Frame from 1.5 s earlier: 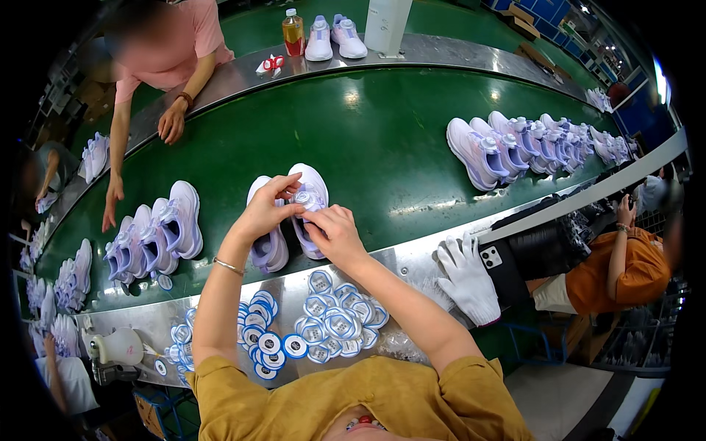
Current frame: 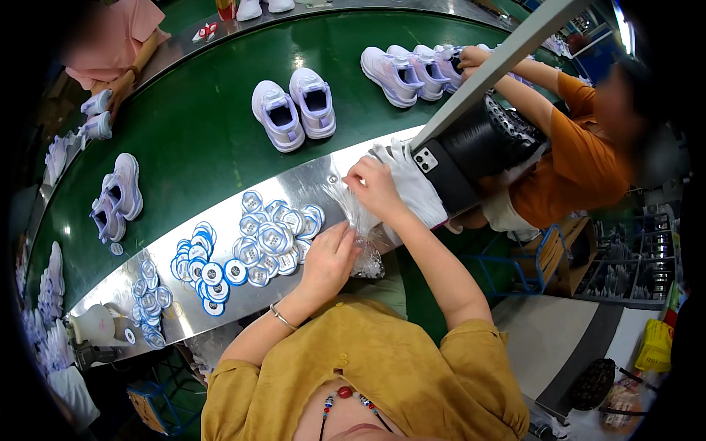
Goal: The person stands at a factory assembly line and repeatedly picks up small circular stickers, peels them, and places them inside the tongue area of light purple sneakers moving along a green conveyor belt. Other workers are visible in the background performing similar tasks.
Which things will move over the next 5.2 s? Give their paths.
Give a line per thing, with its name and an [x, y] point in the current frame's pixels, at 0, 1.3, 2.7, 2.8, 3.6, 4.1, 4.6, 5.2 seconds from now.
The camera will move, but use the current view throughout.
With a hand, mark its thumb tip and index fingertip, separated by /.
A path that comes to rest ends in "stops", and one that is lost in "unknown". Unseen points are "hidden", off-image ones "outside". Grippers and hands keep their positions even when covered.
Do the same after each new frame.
round blue and white tag: hidden [260, 232] [247, 273] [233, 271] [215, 258] [219, 263] [224, 239] [231, 209]
clear plastic loop fastener: [345, 185] [303, 225] [247, 265] [243, 266] [224, 254] [218, 257] [217, 247] [232, 204]
left hand: [358, 251]/[353, 229] [265, 229]/[263, 229] [244, 269]/[244, 266] [232, 272]/[229, 265] [214, 259]/[214, 270] [221, 268]/[215, 275] [207, 256]/[207, 254] [230, 209]/[227, 211]
right hand: [346, 180]/[353, 182] [306, 226]/[309, 226] [253, 268]/[257, 269] [248, 269]/[251, 268] [226, 255]/[233, 255] [222, 257]/[223, 253] [231, 250]/[230, 246] [237, 214]/[241, 215]

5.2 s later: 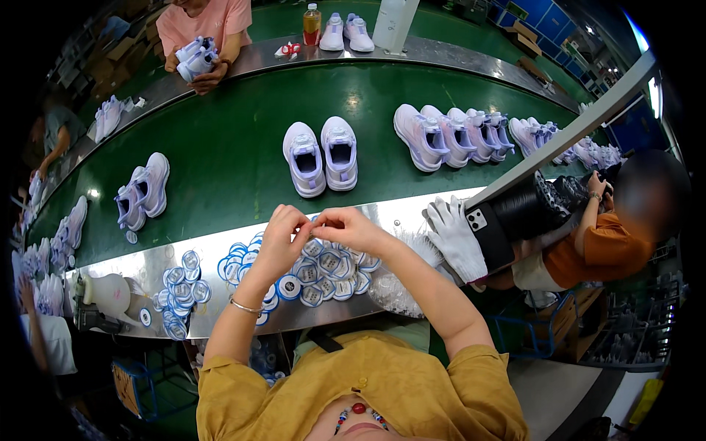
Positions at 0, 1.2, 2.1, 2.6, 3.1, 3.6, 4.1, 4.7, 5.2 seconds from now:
round blue and white tag: [310, 226] [313, 185] [297, 184] [292, 184] [289, 184] [277, 181] [291, 199] stops
clear plastic loop fastener: [312, 222] [305, 178] [297, 174] [289, 176] [288, 178] [277, 181] hidden hidden hidden
clear plastic loop fastener: hidden hidden hidden hidden hidden hidden hidden [445, 211] [474, 215]
left hand: [310, 226]/[306, 227] [288, 180]/[291, 178] [288, 183]/[290, 170] [290, 188]/[289, 165] [288, 189]/[288, 166] [278, 190]/[276, 168] [273, 197]/[273, 189] [432, 280]/[434, 258] [372, 254]/[373, 238]
right hand: [315, 232]/[316, 234] [326, 183]/[322, 177] [302, 172]/[302, 174] [292, 180]/[291, 181] [291, 184]/[291, 185] [278, 189]/[283, 188] [423, 214]/[425, 214] [450, 206]/[449, 206] [481, 212]/[476, 212]

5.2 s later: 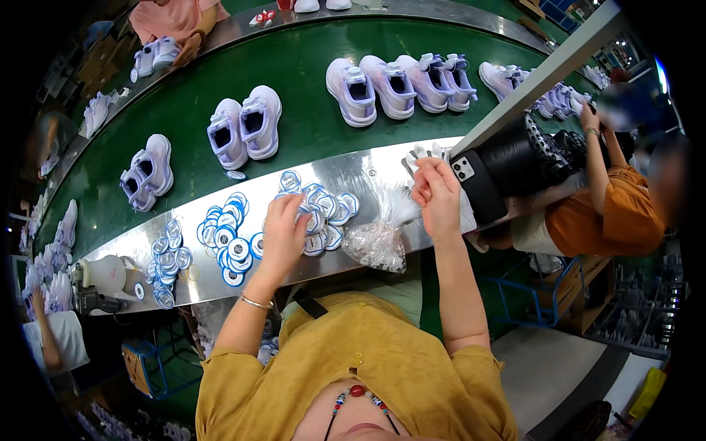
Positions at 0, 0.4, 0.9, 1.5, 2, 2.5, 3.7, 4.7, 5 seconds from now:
round blue and white tag: hidden [290, 210] [295, 215] [316, 219] [313, 247] hidden [319, 192] [349, 123] [353, 123]
clear plastic loop fastener: [417, 166] [362, 191] [314, 215] [323, 208] [308, 234] [293, 240] [321, 183] [349, 119] [345, 116]
left hand: [309, 218]/[307, 201] [298, 211]/[293, 203] [291, 207]/[286, 211] [311, 211]/[315, 207] [306, 237]/[304, 237] [258, 244]/[244, 233] [313, 184]/[315, 183] [345, 120]/[344, 122] [329, 117]/[331, 119]
right hand: [425, 163]/[419, 164] [363, 193]/[363, 193] [318, 216]/[323, 218] [328, 209]/[331, 209] [312, 236]/[312, 238] [295, 240]/[299, 240] [325, 190]/[328, 190] [358, 122]/[357, 120] [369, 117]/[365, 113]

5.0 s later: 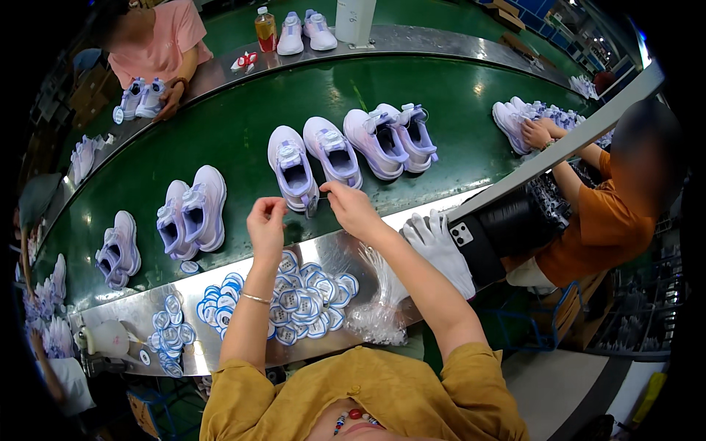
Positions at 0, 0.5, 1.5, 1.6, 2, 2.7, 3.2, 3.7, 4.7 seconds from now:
light purple sneaker: [374, 144] [374, 144] [374, 144] [374, 144] [374, 144] [377, 163] [377, 174] stops
light purple sneaker: [333, 153] [333, 153] [333, 153] [333, 153] [333, 153] [335, 161] [351, 152] stops
round blue and white tag: [311, 206] [317, 206] [312, 202] [311, 202] [308, 204] [322, 209] [333, 213] stops
clear plastic loop fastener: [302, 196] [322, 194] [304, 195] [303, 195] [301, 201] hidden hidden hidden hidden
left hand: [286, 199]/[288, 200] [312, 197]/[312, 197] [304, 204]/[300, 181] [302, 204]/[298, 180] [300, 207]/[293, 185] [336, 193]/[335, 185] [360, 181]/[353, 157] [369, 177]/[373, 167] [371, 168]/[372, 162]
right hand: [328, 196]/[324, 189] [327, 190]/[324, 185] [307, 199]/[307, 198] [306, 202]/[306, 201] [304, 206]/[307, 204] [382, 191]/[381, 183] [397, 174]/[396, 160] [390, 180]/[390, 168] [365, 187]/[366, 181]

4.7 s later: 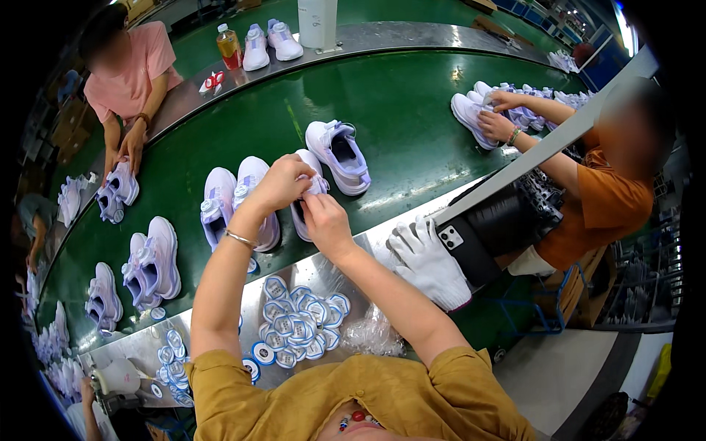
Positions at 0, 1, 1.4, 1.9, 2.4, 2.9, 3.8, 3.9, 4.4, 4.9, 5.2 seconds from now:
light purple sneaker: [309, 194] [307, 194] [305, 195] [301, 196] [296, 197] [294, 199] [289, 199] [288, 200] [282, 202] [275, 206] [273, 207]
left hand: [310, 182]/[311, 176] [303, 186]/[302, 177] [298, 187]/[301, 178] [299, 190]/[299, 182] [296, 195]/[296, 183] [291, 200]/[293, 187] [289, 204]/[283, 193] [287, 203]/[281, 193] [280, 205]/[275, 195] [270, 212]/[275, 190] [274, 215]/[270, 196]
right hand: [305, 205]/[305, 198] [300, 210]/[300, 203] [299, 211]/[298, 206] [296, 214]/[295, 209] [292, 217]/[292, 212] [289, 219]/[289, 214] [284, 224]/[285, 223] [282, 225]/[284, 224] [279, 228]/[280, 227] [276, 230]/[276, 228] [274, 231]/[274, 229]

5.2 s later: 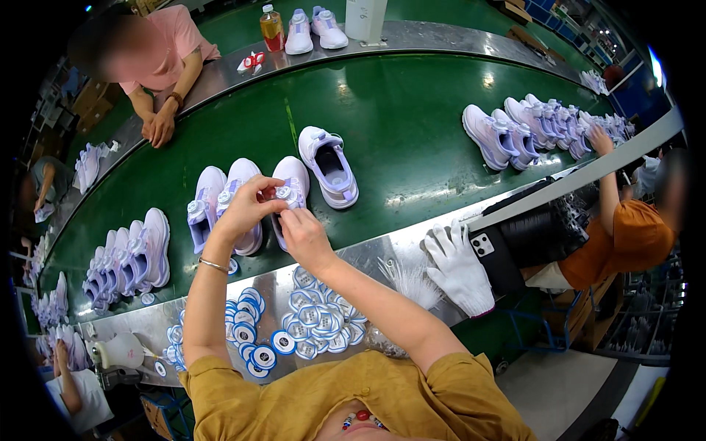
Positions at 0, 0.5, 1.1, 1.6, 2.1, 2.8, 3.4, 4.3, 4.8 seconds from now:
light purple sneaker: [290, 200] [282, 204] [271, 207] stops
light purple sneaker: [329, 168] [329, 168] [317, 165] [341, 190] [337, 194] [328, 194] [323, 194] [315, 197] [310, 197]
left hand: [287, 205]/[285, 185] [283, 203]/[277, 193] [259, 184]/[254, 173] [329, 190]/[316, 167] [329, 195]/[331, 183] [328, 186]/[326, 178] [324, 185]/[323, 176] [314, 190]/[314, 181] [310, 198]/[311, 181]
right hand: [285, 222]/[286, 220] [282, 225]/[282, 222] [321, 194]/[326, 186] [355, 191]/[360, 171] [358, 189]/[350, 179] [333, 207]/[335, 208] [328, 207]/[331, 209] [318, 210]/[320, 211] [313, 213]/[314, 214]

